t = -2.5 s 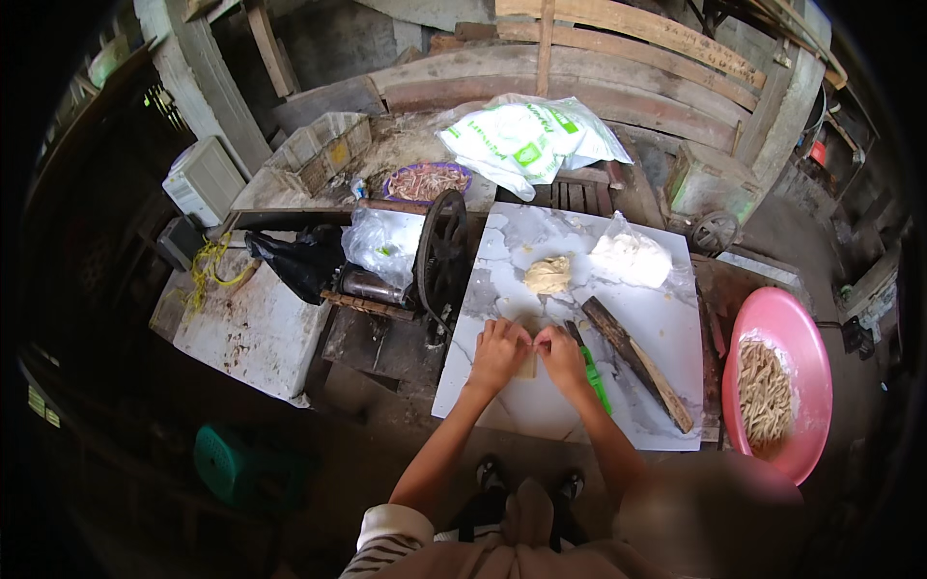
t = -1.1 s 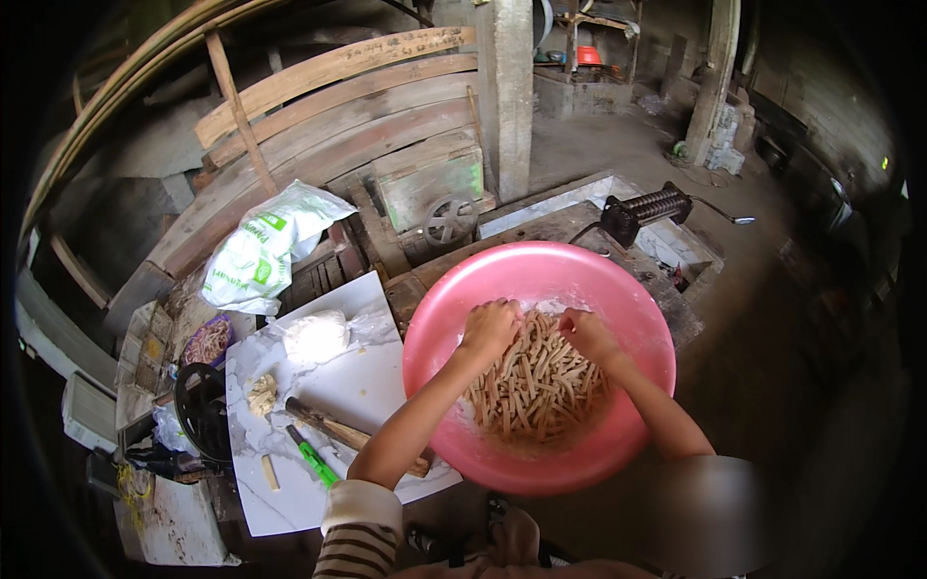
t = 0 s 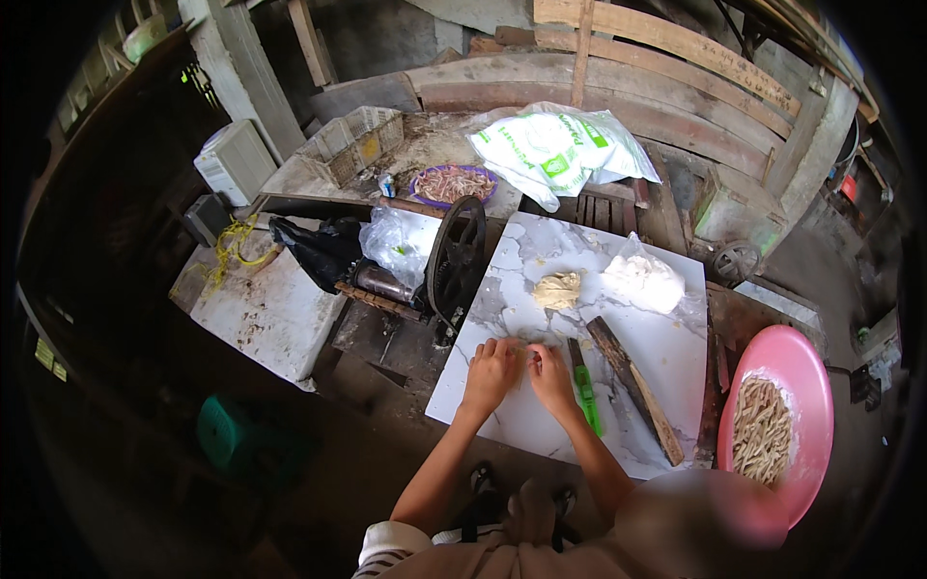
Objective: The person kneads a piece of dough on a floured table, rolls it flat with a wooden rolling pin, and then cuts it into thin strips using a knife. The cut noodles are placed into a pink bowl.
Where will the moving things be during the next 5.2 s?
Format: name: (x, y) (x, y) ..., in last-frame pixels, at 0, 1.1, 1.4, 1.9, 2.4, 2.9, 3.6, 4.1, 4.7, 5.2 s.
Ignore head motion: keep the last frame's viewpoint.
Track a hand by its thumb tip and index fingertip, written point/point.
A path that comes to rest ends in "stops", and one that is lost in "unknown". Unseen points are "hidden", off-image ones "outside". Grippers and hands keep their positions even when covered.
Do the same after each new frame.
thin dough strip: hidden (574, 337) (693, 378) hidden hidden hidden hidden hidden hidden hidden
thin dough strip: hidden (609, 350) (775, 418) hidden hidden hidden hidden hidden hidden hidden
thin dough strip: hidden hidden (516, 364) (516, 364) (516, 364) (516, 364) (527, 352) (563, 357) (617, 364) (779, 452)
left hand: (512, 357)/(511, 353) (567, 326)/(569, 310) (703, 364)/(702, 354) (758, 378)/(761, 372) (746, 397)/(747, 392) (510, 372)/(507, 361) (527, 372)/(518, 351) (519, 369)/(514, 349) (602, 376)/(600, 360) (755, 445)/(762, 439)
right hand: (529, 361)/(530, 349) (632, 351)/(639, 344) (765, 408)/(770, 407) (771, 391)/(772, 385) (779, 406)/(780, 394) (532, 370)/(531, 361) (531, 350)/(529, 340) (530, 363)/(530, 351) (620, 361)/(623, 348) (772, 459)/(776, 453)

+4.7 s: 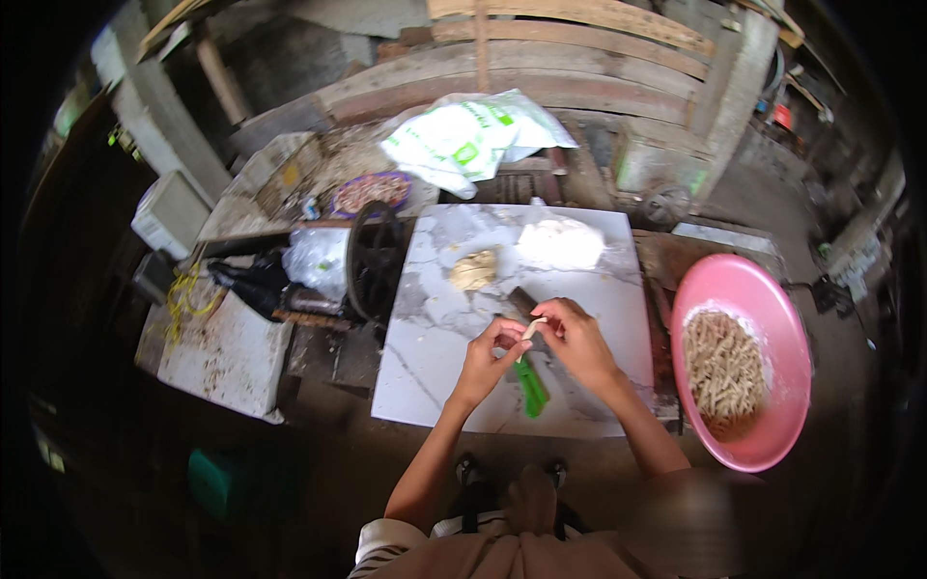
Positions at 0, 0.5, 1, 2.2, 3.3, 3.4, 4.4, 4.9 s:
rough lump of dough: (474, 269) (474, 269) (474, 269) (464, 279) (470, 250) (469, 252) (463, 266) (464, 279)
thin dough strip: (532, 329) (744, 380) hidden hidden hidden hidden hidden hidden
left hand: (529, 345)/(523, 330) (716, 379)/(724, 371) (716, 379)/(718, 370) (450, 285)/(451, 274) (476, 239)/(473, 251) (476, 241)/(472, 253) (472, 304)/(471, 260) (475, 295)/(469, 263)
right hand: (541, 326)/(540, 313) (742, 388)/(745, 382) (756, 396)/(757, 390) (465, 268)/(472, 268) (490, 240)/(489, 250) (488, 242)/(488, 254) (463, 264)/(480, 261) (475, 249)/(481, 261)

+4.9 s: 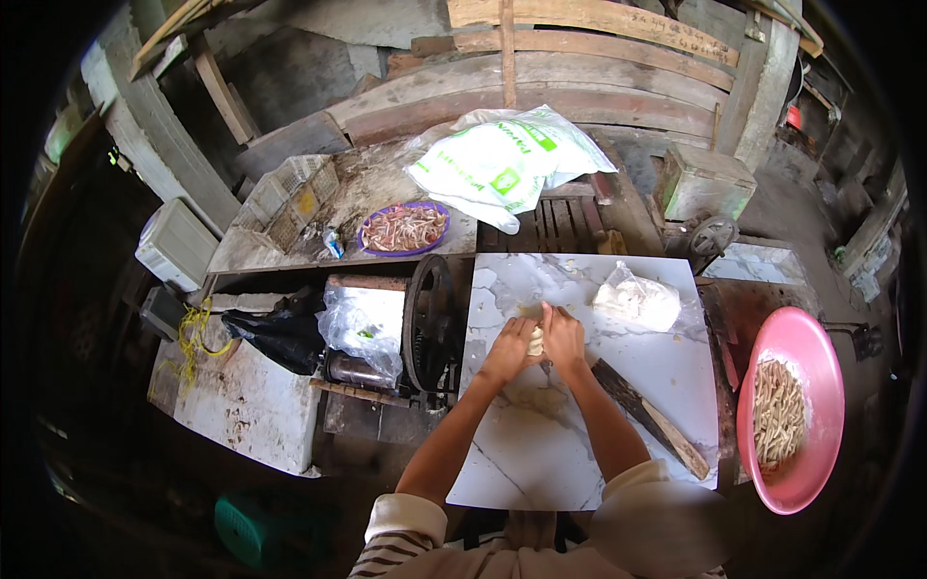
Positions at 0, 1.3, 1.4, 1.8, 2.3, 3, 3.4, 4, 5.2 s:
rough lump of dough: (535, 342) (540, 335) (538, 340) (545, 360) stops
small dough ball: hidden (596, 380) (605, 383) (594, 398) (590, 447) (554, 455) hidden hidden hidden
left hand: (543, 355)/(537, 321) (555, 335)/(539, 321) (558, 342)/(537, 323) (546, 352)/(545, 332) (582, 417)/(599, 395) (530, 421)/(553, 437) (559, 442)/(522, 393) (564, 399)/(582, 370) (549, 402)/(581, 380)
right hand: (545, 306)/(549, 318) (609, 350)/(603, 352) (619, 355)/(614, 356) (627, 358)/(612, 375) (610, 409)/(604, 400) (566, 443)/(553, 423) (569, 413)/(544, 413) (588, 401)/(576, 403) (555, 440)/(558, 408)

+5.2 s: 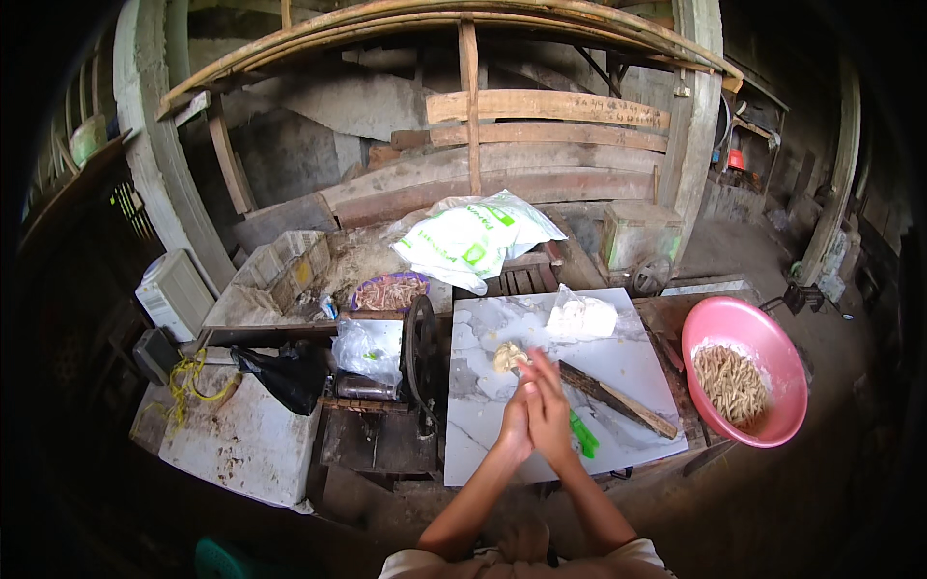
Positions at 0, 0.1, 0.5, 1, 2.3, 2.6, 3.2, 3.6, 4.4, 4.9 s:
small dough ball: hidden hidden (519, 409) hidden hidden (546, 392) (521, 425) (522, 425) hidden hidden
left hand: (514, 370)/(538, 363) (495, 371)/(519, 361) (486, 372)/(495, 350) (484, 368)/(491, 346) (500, 379)/(523, 365) (514, 377)/(527, 369) (472, 390)/(513, 387) (497, 379)/(507, 356) (513, 391)/(536, 360) (504, 372)/(520, 354)
right hand: (523, 389)/(520, 364) (513, 396)/(511, 372) (523, 392)/(515, 373) (516, 404)/(509, 383) (505, 418)/(495, 395) (528, 392)/(529, 376) (498, 422)/(502, 404) (539, 403)/(519, 392) (528, 407)/(528, 371) (519, 417)/(518, 385)

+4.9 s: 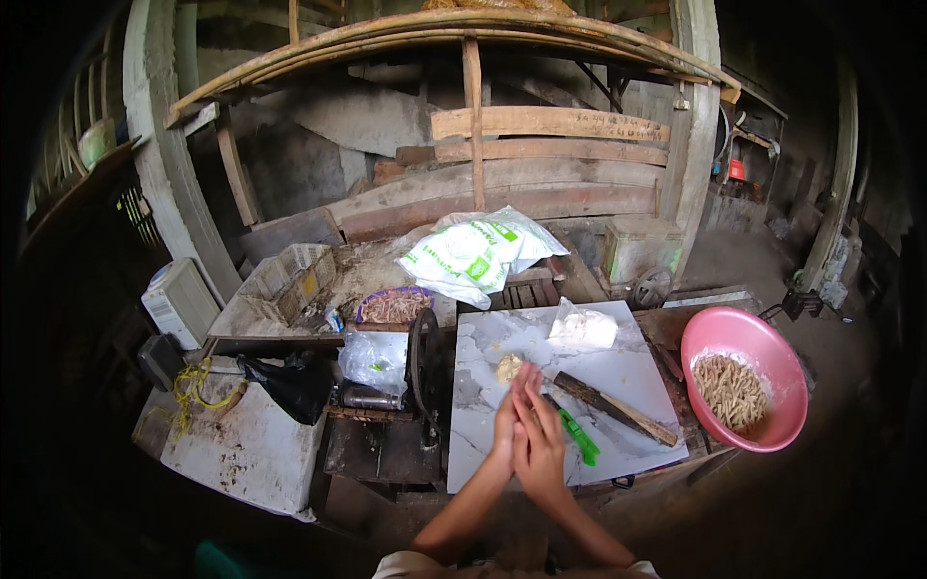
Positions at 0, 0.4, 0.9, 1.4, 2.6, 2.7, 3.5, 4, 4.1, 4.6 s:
green-handled knife: (574, 428) (574, 428) (574, 428) (574, 428) (574, 428) (574, 428) (574, 428) (574, 428) (574, 428) (556, 412)
small dough ball: hidden hidden hidden (533, 421) hidden hidden (539, 430) (546, 453) (539, 438) (539, 440)
left hand: (512, 381)/(528, 365) (520, 388)/(533, 375) (521, 382)/(548, 368) (523, 374)/(534, 353) (523, 391)/(547, 376) (514, 377)/(537, 360) (496, 404)/(520, 389) (489, 436)/(503, 426) (507, 437)/(516, 425) (539, 441)/(539, 417)
right hand: (525, 423)/(526, 393) (526, 418)/(523, 390) (517, 417)/(510, 400) (534, 422)/(531, 393) (530, 408)/(523, 388) (522, 423)/(514, 401) (553, 417)/(531, 412) (529, 443)/(530, 441) (533, 434)/(539, 425) (575, 436)/(583, 417)

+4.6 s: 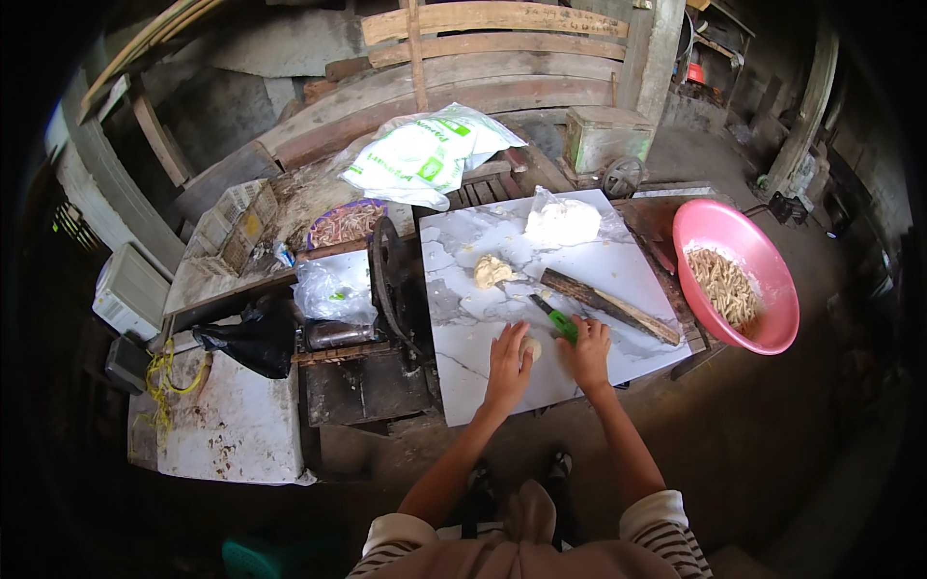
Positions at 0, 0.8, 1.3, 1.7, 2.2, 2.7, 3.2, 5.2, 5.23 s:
green-handled knife: (561, 320) (615, 270) (624, 274) stops
wooden rolling pin: (611, 305) (611, 305) (609, 310) (596, 312) (571, 328) (559, 317) (565, 326) (556, 302) (557, 302)
small dough ball: (530, 349) (508, 359) (511, 357) (513, 356) (523, 347) stops
left hand: (531, 351)/(527, 323) (608, 296)/(613, 271) (552, 296)/(548, 277) (529, 366)/(518, 336) (477, 313)/(466, 299) (498, 292)/(489, 290) (495, 303)/(464, 283) (480, 297)/(453, 277) (480, 299)/(453, 279)
right hand: (567, 340)/(573, 317) (616, 287)/(619, 273) (584, 329)/(593, 296) (576, 319)/(583, 293) (545, 345)/(544, 318) (529, 296)/(540, 299) (537, 304)/(539, 289) (524, 283)/(537, 253) (524, 285)/(537, 255)

